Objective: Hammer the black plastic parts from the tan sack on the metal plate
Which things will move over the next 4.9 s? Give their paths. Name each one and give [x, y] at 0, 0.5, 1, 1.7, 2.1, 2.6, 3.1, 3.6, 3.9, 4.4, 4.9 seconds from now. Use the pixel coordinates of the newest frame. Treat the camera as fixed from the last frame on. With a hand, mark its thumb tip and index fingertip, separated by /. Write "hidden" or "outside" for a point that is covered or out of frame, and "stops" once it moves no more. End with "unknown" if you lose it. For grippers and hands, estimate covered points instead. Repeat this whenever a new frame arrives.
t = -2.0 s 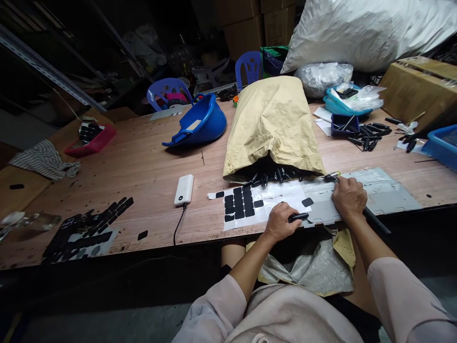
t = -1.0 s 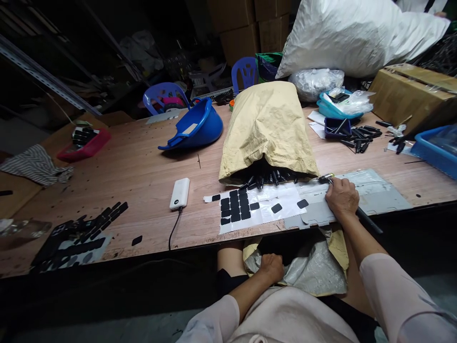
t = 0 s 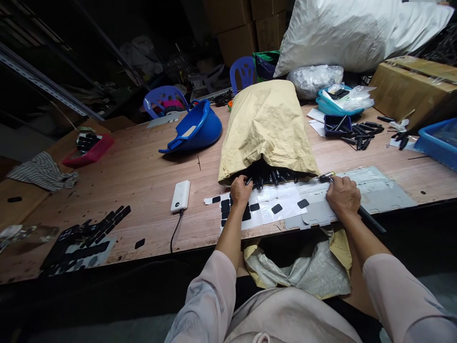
small hammer with black handle: [354, 204] [354, 204] [354, 204] [354, 204] [356, 204] [318, 239] [319, 236] [352, 210] [357, 205] stops
black plastic part: [247, 181] [295, 219] [294, 218] [295, 217] [295, 217] [291, 217] [292, 217] [295, 218] [295, 218] [294, 216] [306, 267]
left hand: [249, 182]/[248, 180] [294, 221]/[294, 218] [292, 222]/[293, 217] [292, 223]/[291, 217] [293, 222]/[292, 217] [294, 222]/[293, 217] [294, 222]/[293, 218] [293, 222]/[292, 218] [294, 222]/[293, 218] [294, 219]/[292, 216] [302, 271]/[300, 264]
right hand: [331, 185]/[333, 179] [331, 183]/[333, 180] [331, 184]/[332, 179] [332, 183]/[334, 180] [337, 182]/[337, 180] [305, 226]/[299, 216] [307, 224]/[300, 211] [333, 193]/[332, 184] [333, 184]/[333, 179] stops

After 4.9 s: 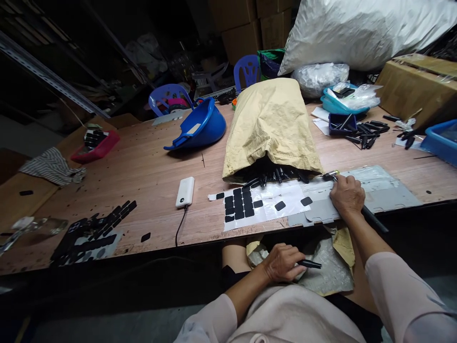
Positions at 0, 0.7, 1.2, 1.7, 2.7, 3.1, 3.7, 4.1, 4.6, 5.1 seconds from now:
small hammer with black handle: [358, 204] [357, 205] [355, 204] [356, 204] [337, 218] [319, 236] [323, 235] [351, 209] [355, 203] [354, 203]
black plastic part: hidden hidden hidden [294, 216] [294, 216] [291, 217] [295, 216] [296, 217] [295, 217] [295, 254]
left hand: [304, 268]/[302, 261] [308, 227]/[311, 224] [297, 176]/[302, 176] [291, 219]/[293, 215] [295, 221]/[293, 217] [295, 221]/[294, 218] [297, 221]/[295, 217] [296, 220]/[295, 217] [296, 220]/[294, 217] [297, 262]/[296, 256]
right hand: [335, 183]/[337, 178] [335, 184]/[336, 178] [334, 183]/[336, 179] [334, 183]/[336, 178] [320, 202]/[315, 194] [304, 223]/[297, 214] [311, 222]/[304, 214] [335, 193]/[332, 186] [332, 181]/[333, 177] [332, 181]/[334, 177]

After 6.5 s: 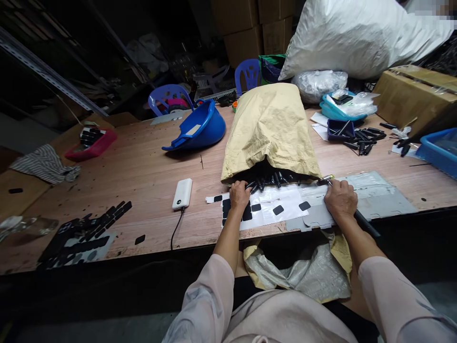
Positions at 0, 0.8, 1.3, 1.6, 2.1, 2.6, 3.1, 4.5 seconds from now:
small hammer with black handle: [351, 209] [350, 208] [339, 223] [322, 240] [325, 241] [353, 215] [355, 210] [354, 209]
black plastic part: [249, 185] [293, 222] [294, 220] [292, 219] [293, 218] [294, 219] [293, 220] hidden
left hand: [247, 188]/[248, 186] [294, 225]/[293, 219] [294, 224]/[294, 217] [294, 222]/[294, 217] [294, 221]/[295, 217] [294, 223]/[295, 218] [294, 223]/[294, 218] [261, 193]/[264, 190]
right hand: [329, 186]/[331, 182] [329, 187]/[331, 182] [325, 206]/[321, 198] [309, 226]/[303, 218] [310, 226]/[304, 216] [336, 198]/[334, 190] [333, 187]/[333, 183] [332, 190]/[334, 183]

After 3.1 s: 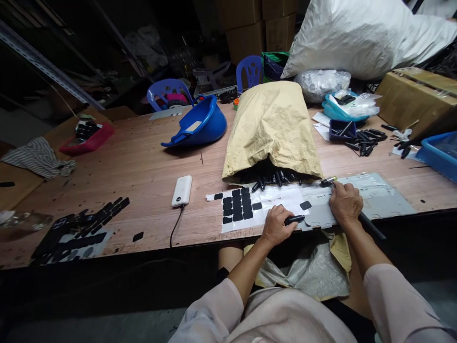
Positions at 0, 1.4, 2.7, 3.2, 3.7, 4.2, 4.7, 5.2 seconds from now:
small hammer with black handle: [356, 211] [355, 210] [357, 211] [320, 240] [322, 241] [361, 215] [353, 210] [351, 210]
black plastic part: hidden [258, 189] [296, 218] [291, 218] [293, 219] [297, 218] [298, 221] [296, 260]
left hand: [295, 222]/[294, 217] [262, 192]/[265, 189] [295, 222]/[294, 217] [295, 223]/[293, 219] [295, 222]/[293, 220] [294, 222]/[294, 218] [297, 223]/[295, 221] [294, 267]/[292, 264]
right hand: [334, 188]/[334, 183] [333, 190]/[335, 183] [335, 189]/[335, 182] [306, 227]/[299, 217] [310, 225]/[304, 215] [337, 192]/[336, 186] [331, 189]/[332, 185] [330, 190]/[331, 185]

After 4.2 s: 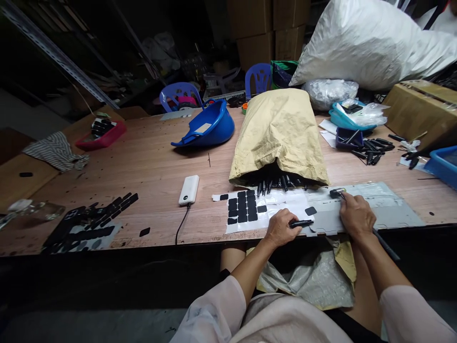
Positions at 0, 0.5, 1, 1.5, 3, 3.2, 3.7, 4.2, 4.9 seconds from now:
small hammer with black handle: [366, 224] [358, 219] [356, 219] [357, 218] [357, 219] [358, 218] [328, 247] [328, 247] [367, 225]
black plastic part: [301, 224] [302, 226] [298, 266] hidden hidden hidden hidden hidden hidden
left hand: [298, 228]/[298, 223] [301, 229]/[299, 226] [296, 274]/[294, 270] [299, 263]/[297, 263] [298, 230]/[297, 225] stops
right hand: [342, 199]/[341, 194] [336, 196]/[337, 192] [335, 197]/[336, 192] [336, 196]/[337, 192] [336, 196]/[336, 191] [339, 195]/[339, 191] [315, 229]/[309, 221] [313, 232]/[308, 223] [343, 201]/[342, 195]

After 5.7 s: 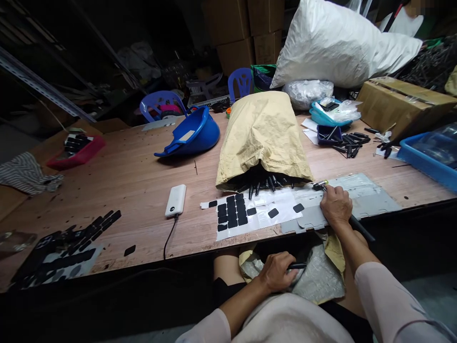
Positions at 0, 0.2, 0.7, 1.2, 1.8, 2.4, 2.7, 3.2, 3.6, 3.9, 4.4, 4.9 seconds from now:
small hammer with black handle: [345, 212] [345, 213] [345, 213] [345, 214] [345, 212] [313, 241] [310, 244] [326, 234] [345, 210] stops
black plastic part: hidden hidden hidden [244, 196] [287, 223] [284, 222] [284, 222] [287, 221] [288, 222] [287, 224] hidden hidden
left hand: [295, 272]/[295, 266] [281, 271]/[281, 270] [277, 224]/[279, 228] [247, 198]/[246, 199] [288, 227]/[286, 222] [289, 225]/[288, 222] [289, 224]/[288, 223] [288, 225]/[287, 224] [289, 226]/[287, 223] [289, 227]/[287, 225] [278, 270]/[279, 268] [275, 223]/[279, 225]
right hand: [325, 193]/[326, 187] [325, 192]/[326, 187] [325, 192]/[326, 187] [325, 193]/[326, 188] [325, 192]/[326, 187] [299, 227]/[294, 221] [298, 229]/[291, 220] [312, 214]/[306, 206] [324, 191]/[324, 186] stops

